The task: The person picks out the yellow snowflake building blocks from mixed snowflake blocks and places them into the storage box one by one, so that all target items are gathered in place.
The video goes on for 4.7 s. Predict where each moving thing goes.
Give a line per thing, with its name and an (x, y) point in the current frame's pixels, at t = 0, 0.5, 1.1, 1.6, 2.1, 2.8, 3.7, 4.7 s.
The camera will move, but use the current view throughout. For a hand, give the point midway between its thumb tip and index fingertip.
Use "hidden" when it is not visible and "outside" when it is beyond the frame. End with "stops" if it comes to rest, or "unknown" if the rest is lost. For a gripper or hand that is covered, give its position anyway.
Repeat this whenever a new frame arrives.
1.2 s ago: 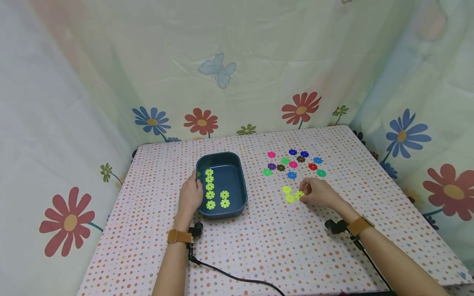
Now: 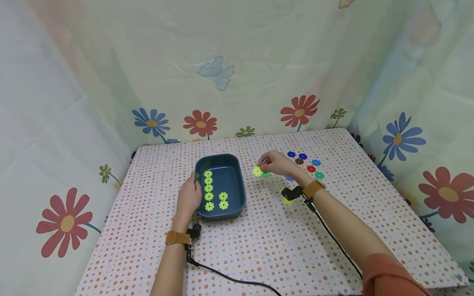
yellow snowflake block: (258, 171) (227, 174) (219, 182) (222, 186) stops
right hand: (270, 168) (239, 170) (231, 178) (233, 181) (234, 180) (232, 174) (289, 170) (297, 189)

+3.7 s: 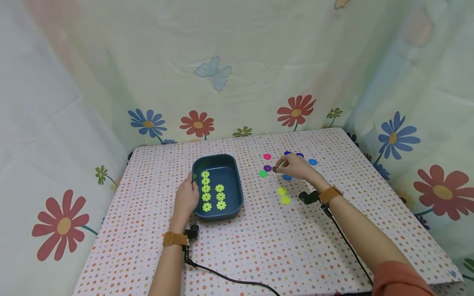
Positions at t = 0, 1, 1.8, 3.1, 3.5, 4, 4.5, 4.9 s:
yellow snowflake block: (282, 191) (282, 191) (282, 190) (242, 170) (220, 172) (217, 177) stops
right hand: (286, 169) (293, 189) (294, 189) (255, 166) (232, 168) stops

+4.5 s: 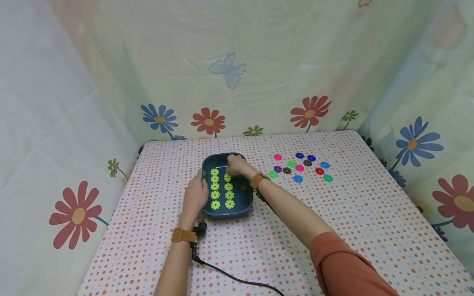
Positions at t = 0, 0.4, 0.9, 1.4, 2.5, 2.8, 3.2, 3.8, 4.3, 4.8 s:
right hand: (241, 171) (239, 169) (240, 167) (244, 164) (306, 178) (311, 187) (307, 199) (306, 203) (307, 203) (307, 192)

